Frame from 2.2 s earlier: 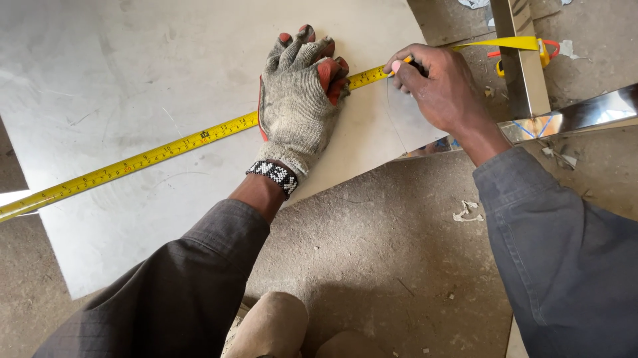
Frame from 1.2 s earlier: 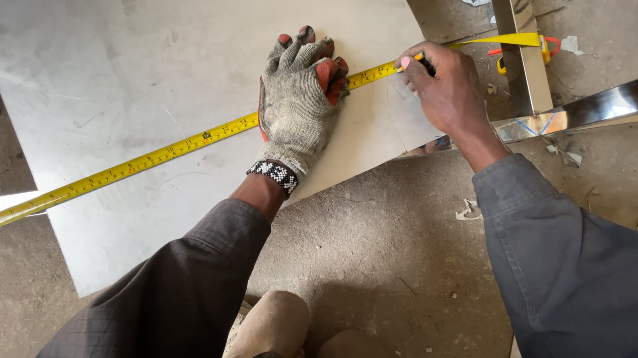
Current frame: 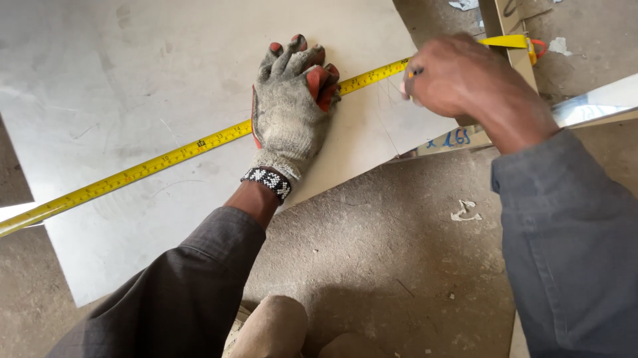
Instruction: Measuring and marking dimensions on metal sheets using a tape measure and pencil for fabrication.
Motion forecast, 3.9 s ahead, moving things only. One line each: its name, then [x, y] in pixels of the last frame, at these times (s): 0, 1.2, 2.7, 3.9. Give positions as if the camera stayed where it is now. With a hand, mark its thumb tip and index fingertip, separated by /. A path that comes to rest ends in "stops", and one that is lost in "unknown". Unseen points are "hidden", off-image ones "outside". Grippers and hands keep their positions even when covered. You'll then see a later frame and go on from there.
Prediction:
yellow tape measure: [356, 83] [363, 81] outside outside
short yellow pencil: [411, 75] [489, 85] hidden hidden
left hand: [330, 90]/[329, 85] [327, 87]/[329, 84] outside/[255, 17] outside
right hand: [419, 87]/[404, 97] [486, 90]/[470, 81] outside outside

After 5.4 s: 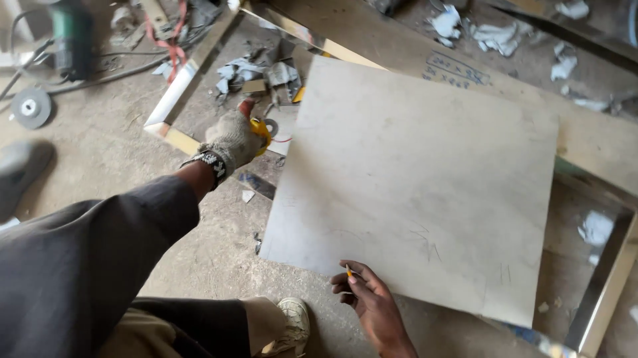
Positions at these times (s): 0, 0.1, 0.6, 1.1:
short yellow pencil: [349, 272] [375, 279] [573, 299] outside
left hand: [263, 137]/[254, 102] [280, 129]/[287, 101] [315, 144]/[292, 158] [357, 189]/[379, 151]
right hand: [351, 279]/[339, 264] [380, 282]/[367, 276] [567, 296]/[568, 291] outside

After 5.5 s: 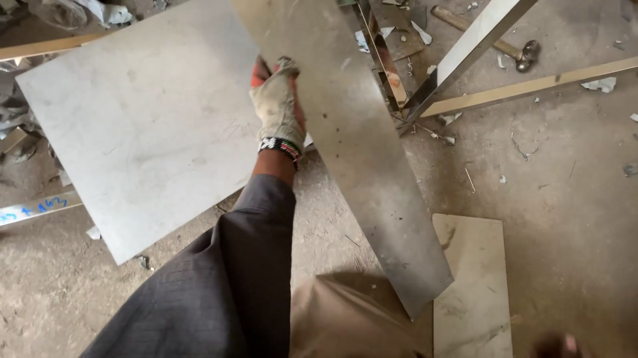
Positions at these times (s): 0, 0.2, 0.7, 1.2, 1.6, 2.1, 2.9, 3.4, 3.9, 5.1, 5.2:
long shiny metal strip: [334, 119] [311, 132] [261, 69] [253, 66] [249, 48] [244, 38] [245, 22] [245, 21] [252, 25] [246, 41] [243, 40]
left hand: [293, 67]/[259, 57] [275, 95]/[250, 87] [251, 80]/[230, 52] [242, 38]/[228, 11] [236, 22]/outside [231, 18]/outside outside outside outside [233, 3]/outside [230, 3]/outside
right hand: [524, 331]/[548, 310] [432, 177]/[425, 170] [291, 79]/[284, 66] [293, 77]/[280, 57] [297, 81]/[282, 56] [290, 66]/[280, 54] [287, 67]/[282, 56] [283, 63]/[280, 56] [287, 68]/[284, 60] [296, 108]/[301, 83] [295, 107]/[300, 81]

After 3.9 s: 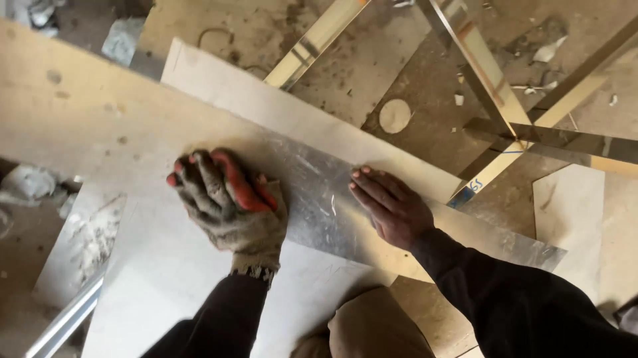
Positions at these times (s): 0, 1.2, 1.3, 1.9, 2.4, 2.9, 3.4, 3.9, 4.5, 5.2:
long shiny metal strip: [294, 189] [298, 211] [292, 210] [287, 209] [287, 200] [284, 199] [287, 203] [288, 204] [284, 199] [286, 195]
left hand: [265, 180]/[220, 152] [263, 203]/[232, 165] [259, 205]/[228, 168] [264, 197]/[251, 156] [254, 200]/[217, 161] [240, 197]/[217, 168] [231, 200]/[212, 161] [229, 197]/[214, 156] [234, 200]/[216, 157] [239, 191]/[221, 157]
right hand: [366, 203]/[349, 185] [395, 232]/[388, 204] [393, 233]/[387, 204] [397, 236]/[394, 207] [411, 231]/[409, 203] [410, 234]/[408, 206] stops

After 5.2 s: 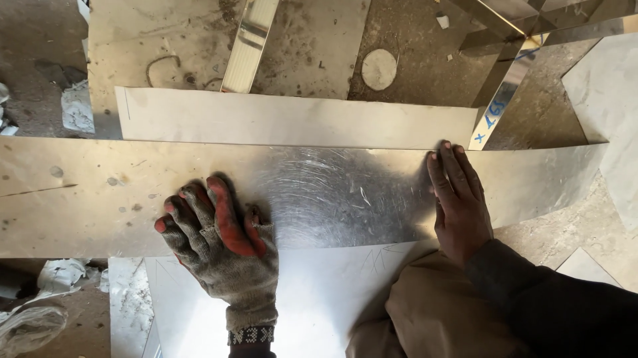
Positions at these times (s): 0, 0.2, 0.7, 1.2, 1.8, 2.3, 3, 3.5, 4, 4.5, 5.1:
short yellow pencil: hidden hidden hidden hidden hidden [433, 155] [429, 153] [445, 153] [472, 152] [361, 151] hidden
long shiny metal strip: [297, 197] [296, 197] [303, 200] [303, 202] [301, 197] [301, 199] [299, 201] [292, 202] [296, 204] [286, 200] [269, 204]
left hand: [245, 212]/[213, 185] [247, 213]/[215, 187] [243, 219]/[206, 186] [240, 222]/[207, 188] [301, 207]/[209, 185] [302, 206]/[207, 185] [298, 208]/[208, 189] [302, 206]/[207, 189] [300, 208]/[207, 188] [305, 207]/[211, 187] [298, 209]/[207, 187]
right hand: [442, 188]/[432, 158] [444, 189]/[432, 157] [442, 190]/[432, 159] [443, 191]/[431, 160] [453, 183]/[442, 161] [429, 156]/[420, 151] [432, 155]/[436, 161] [458, 155]/[453, 162] [477, 154]/[478, 157] [364, 152]/[371, 152] [224, 140]/[238, 153]

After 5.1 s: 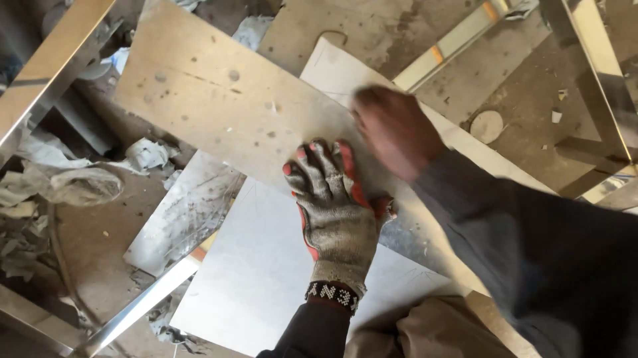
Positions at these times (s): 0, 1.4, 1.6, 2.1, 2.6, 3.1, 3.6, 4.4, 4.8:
long shiny metal strip: [374, 184] [380, 189] [380, 189] [393, 197] [390, 201] [389, 200] [388, 203] [385, 202] [382, 199]
left hand: [388, 201]/[339, 146] [386, 198]/[338, 148] [387, 201]/[337, 149] [398, 207]/[337, 152] [393, 213]/[332, 166] [394, 205]/[339, 163] [350, 191]/[320, 155] [354, 187]/[323, 155] [351, 183]/[324, 154]
right hand: [366, 117]/[373, 132] [331, 94]/[341, 106] [427, 161]/[438, 166] [505, 244]/[495, 245] [484, 260]/[475, 260] [483, 256]/[474, 256] stops

